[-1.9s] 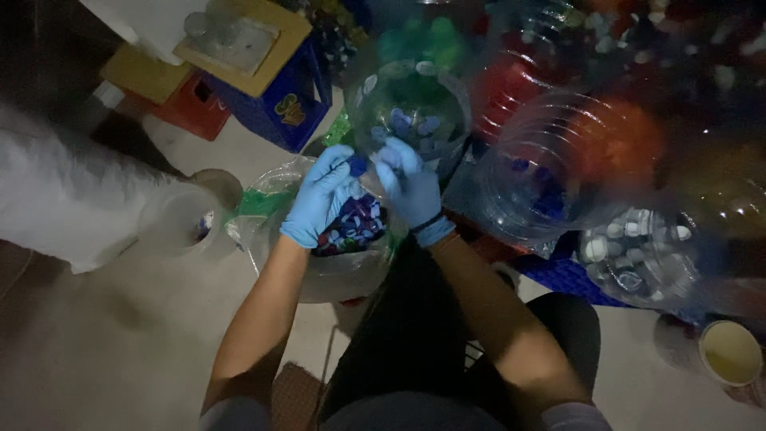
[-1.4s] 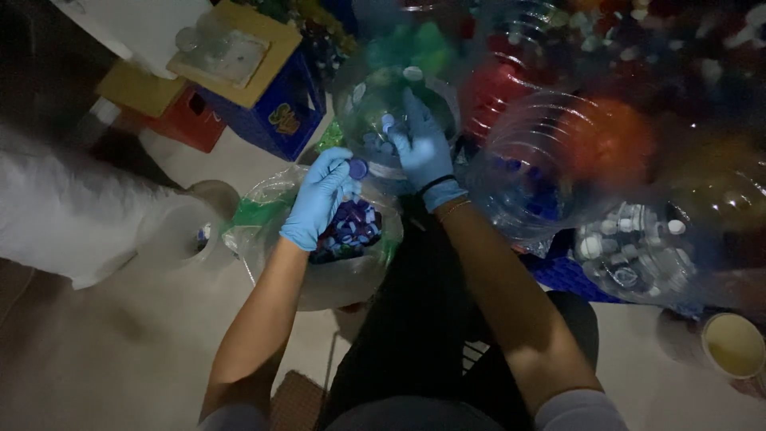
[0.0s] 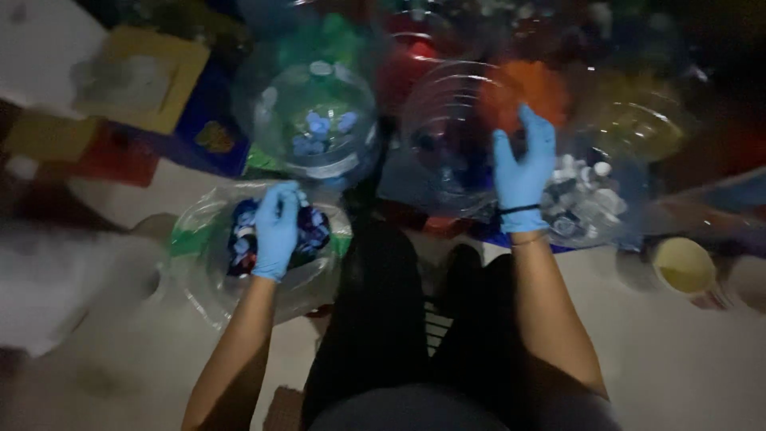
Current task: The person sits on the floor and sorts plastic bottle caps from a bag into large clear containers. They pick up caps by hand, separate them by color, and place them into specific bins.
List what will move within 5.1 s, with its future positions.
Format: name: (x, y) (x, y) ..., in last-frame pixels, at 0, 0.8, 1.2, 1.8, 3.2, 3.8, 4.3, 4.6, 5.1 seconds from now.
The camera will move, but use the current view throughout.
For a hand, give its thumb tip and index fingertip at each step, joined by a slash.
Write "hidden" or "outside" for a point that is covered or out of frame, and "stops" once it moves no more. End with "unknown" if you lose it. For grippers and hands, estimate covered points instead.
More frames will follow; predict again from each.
dark blue bottle cap: hidden hidden hidden hidden (298, 209) (293, 213) (320, 203) (338, 206) hidden
left hand: (291, 191)/(299, 188) (298, 250)/(296, 251) (266, 240)/(263, 234) (260, 238)/(264, 230) (286, 192)/(294, 188) (253, 191)/(288, 188) (301, 218)/(305, 205) (327, 218)/(327, 211) (316, 227)/(314, 210)
right hand: (495, 132)/(518, 105) (312, 246)/(312, 227) (287, 255)/(282, 232) (274, 248)/(274, 240) (284, 185)/(274, 167) (296, 227)/(286, 208) (318, 215)/(322, 202) (332, 220)/(339, 208) (453, 159)/(467, 131)

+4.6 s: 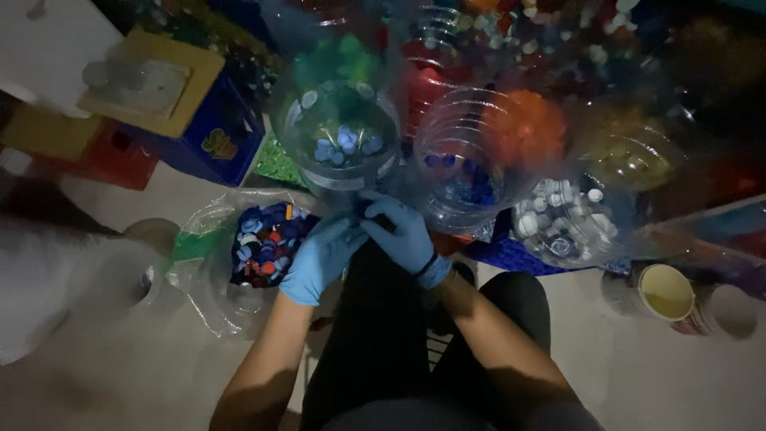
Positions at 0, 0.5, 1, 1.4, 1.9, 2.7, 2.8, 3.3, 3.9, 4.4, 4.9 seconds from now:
green bottle cap: hidden hidden (386, 218) (349, 96) outside hidden hidden hidden hidden hidden hidden
left hand: (344, 222)/(345, 216) (334, 230)/(332, 214) (378, 221)/(373, 205) (340, 103)/(338, 89) outside (278, 176)/(284, 177) (290, 226)/(288, 219) (323, 222)/(318, 227) (315, 221)/(318, 227) (303, 223)/(298, 222) (295, 241)/(288, 236)
right hand: (356, 222)/(363, 211) (470, 171)/(485, 146) (386, 236)/(389, 209) (406, 222)/(410, 199) (409, 224)/(410, 204) (384, 226)/(385, 208) (378, 231)/(381, 213) (354, 250)/(352, 230) (356, 262)/(355, 240) (355, 258)/(352, 237) (301, 261)/(297, 237)

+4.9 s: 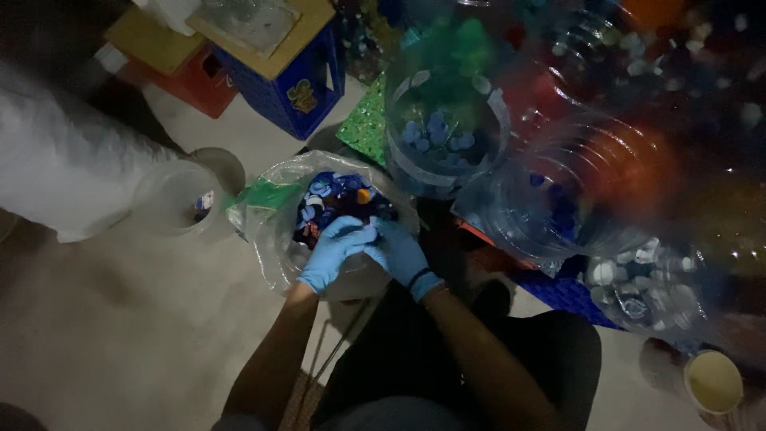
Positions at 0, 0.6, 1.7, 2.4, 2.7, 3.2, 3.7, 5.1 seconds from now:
light blue bottle cap: (373, 223) (450, 144) hidden hidden hidden hidden hidden hidden
left hand: (369, 229)/(362, 221) (380, 213)/(380, 205) (369, 230)/(359, 224) (375, 247)/(380, 233) (383, 238)/(371, 213) (371, 272)/(371, 262) (370, 236)/(363, 232) (312, 223)/(306, 213)
right hand: (368, 249)/(370, 224) (438, 154)/(453, 127) (411, 246)/(415, 224) (373, 247)/(377, 231) (393, 224)/(397, 207) (475, 122)/(478, 119) (438, 198)/(440, 188) (470, 151)/(487, 118)

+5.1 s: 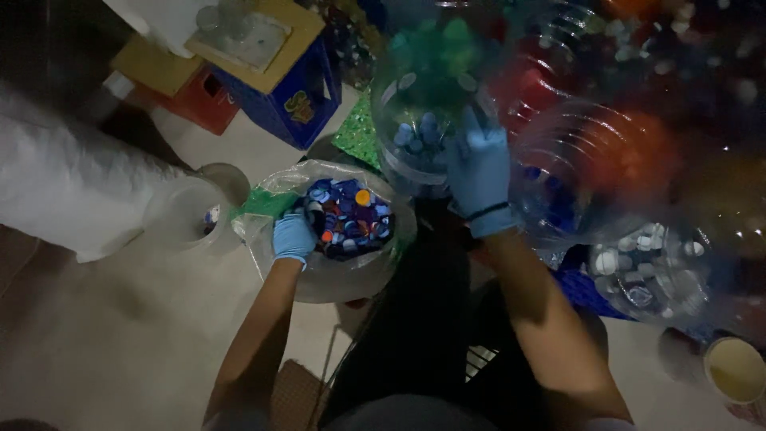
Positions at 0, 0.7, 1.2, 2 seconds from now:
light blue bottle cap: hidden hidden (370, 229) (417, 173)
left hand: (310, 225)/(305, 216) (311, 220)/(306, 228) (370, 242)/(361, 220) (406, 191)/(411, 166)
right hand: (450, 141)/(463, 108) (408, 242)/(411, 226) (375, 244)/(380, 224) (420, 177)/(423, 169)

